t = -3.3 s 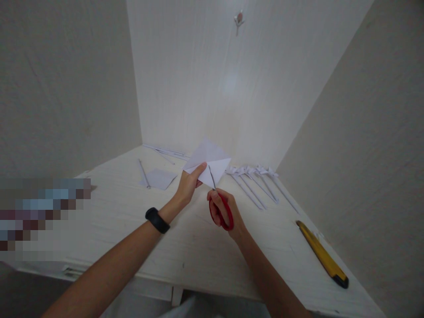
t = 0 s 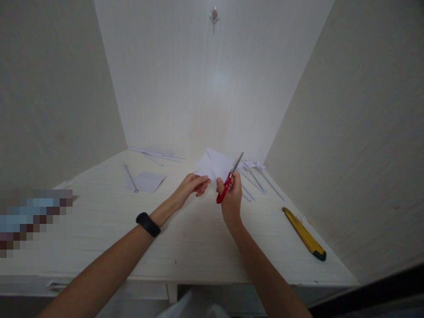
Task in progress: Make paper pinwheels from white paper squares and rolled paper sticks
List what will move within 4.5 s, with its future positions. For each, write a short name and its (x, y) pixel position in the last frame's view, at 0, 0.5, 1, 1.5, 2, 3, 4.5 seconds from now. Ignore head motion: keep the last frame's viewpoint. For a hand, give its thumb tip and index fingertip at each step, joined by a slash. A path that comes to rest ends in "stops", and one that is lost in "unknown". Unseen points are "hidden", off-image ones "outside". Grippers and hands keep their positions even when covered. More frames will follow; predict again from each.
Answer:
creased white paper square: (215, 166) (213, 165) (200, 161) (204, 165) (204, 166) (180, 154) (181, 156)
red-handled scissors: (229, 179) (230, 179) (215, 187) (211, 197) (210, 196) (208, 194) (204, 196)
left hand: (211, 177)/(207, 190) (213, 176)/(202, 193) (202, 171)/(196, 183) (203, 175)/(197, 185) (203, 176)/(198, 186) (186, 164)/(184, 176) (187, 165)/(185, 177)
right hand: (218, 179)/(225, 175) (219, 178)/(225, 175) (207, 186)/(211, 183) (212, 199)/(211, 191) (214, 198)/(211, 197) (213, 197)/(209, 191) (209, 198)/(203, 196)

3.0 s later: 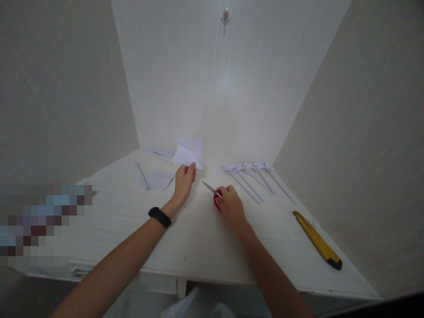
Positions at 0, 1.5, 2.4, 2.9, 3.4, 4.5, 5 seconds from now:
creased white paper square: (189, 154) (190, 156) (188, 153) (191, 153) (201, 156) stops
left hand: (195, 163)/(194, 175) (197, 165)/(194, 177) (193, 163)/(192, 174) (196, 164)/(193, 176) (204, 166)/(198, 179) stops
right hand: (221, 196)/(217, 191) (217, 198)/(211, 195) (208, 186)/(211, 189) (204, 185)/(205, 191) (210, 182)/(206, 189) (214, 182)/(205, 188) (213, 182)/(204, 187)

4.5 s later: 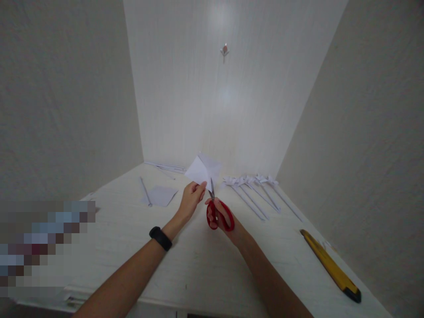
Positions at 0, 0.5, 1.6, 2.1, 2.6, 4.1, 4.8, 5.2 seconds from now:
right hand: (216, 199)/(207, 205) (216, 198)/(207, 204) (215, 197)/(206, 204) (214, 198)/(206, 204) (211, 199)/(208, 207) (208, 203)/(209, 212) (212, 200)/(208, 207) (214, 198)/(210, 205)

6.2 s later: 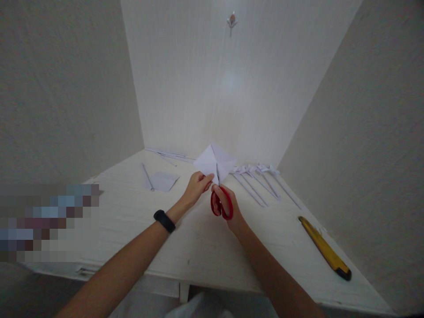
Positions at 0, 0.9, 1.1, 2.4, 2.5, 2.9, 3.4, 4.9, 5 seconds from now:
creased white paper square: (215, 163) (215, 162) (215, 163) (212, 163) (212, 164) (204, 165) (200, 166) (211, 181) (212, 180)
red-handled scissors: (220, 192) (219, 191) (219, 192) (219, 190) (219, 192) (216, 192) (225, 191) (232, 185) (232, 185)
left hand: (215, 173)/(205, 189) (215, 175)/(206, 190) (215, 175)/(205, 190) (213, 174)/(204, 189) (209, 170)/(202, 186) (204, 167)/(201, 171) (203, 167)/(199, 169) (212, 179)/(210, 175) (212, 178)/(210, 172)
right hand: (214, 185)/(211, 194) (212, 186)/(215, 201) (212, 186)/(215, 200) (211, 187)/(216, 197) (211, 188)/(215, 197) (207, 192)/(209, 197) (219, 184)/(217, 191) (225, 184)/(230, 180) (225, 185)/(230, 181)

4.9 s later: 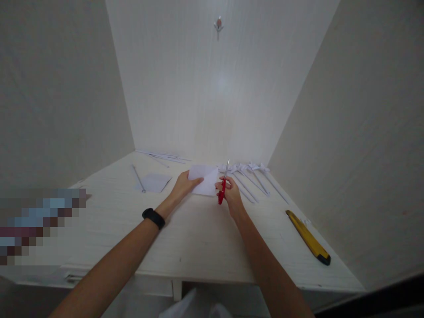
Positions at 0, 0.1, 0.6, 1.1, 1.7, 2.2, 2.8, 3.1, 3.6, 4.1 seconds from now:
creased white paper square: (203, 180) (204, 179) (213, 170) (215, 169) (214, 168) (214, 168) (213, 169) (209, 164) (195, 155) (194, 154)
red-handled scissors: (223, 184) (223, 184) (231, 179) (231, 179) (229, 180) (229, 179) (228, 179) (226, 180) (220, 182) (213, 187)
left hand: (204, 179)/(202, 175) (204, 177)/(202, 172) (208, 179)/(206, 177) (208, 181)/(206, 183) (208, 179)/(206, 182) (208, 180)/(207, 183) (211, 185)/(210, 188) (208, 180)/(206, 184) (198, 169)/(198, 173) (196, 168)/(196, 174)
right hand: (216, 183)/(221, 179) (216, 184)/(221, 179) (223, 180)/(229, 176) (223, 179)/(229, 175) (222, 179)/(228, 176) (222, 178)/(228, 175) (222, 179)/(227, 175) (220, 177)/(223, 176) (218, 177)/(214, 181) (206, 183)/(207, 188)

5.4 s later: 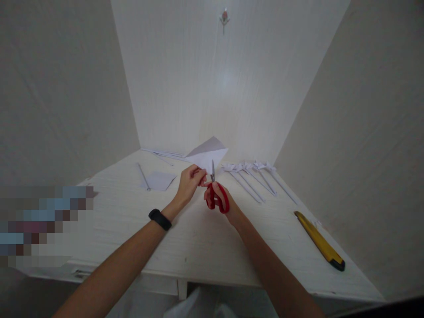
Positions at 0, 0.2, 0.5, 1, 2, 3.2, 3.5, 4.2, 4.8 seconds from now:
right hand: (213, 181)/(203, 186) (214, 181)/(203, 187) (214, 182)/(204, 188) (213, 181)/(204, 191) (213, 181)/(205, 193) (211, 182)/(203, 187) (210, 183)/(204, 189) (209, 184)/(206, 193) (210, 184)/(209, 193)

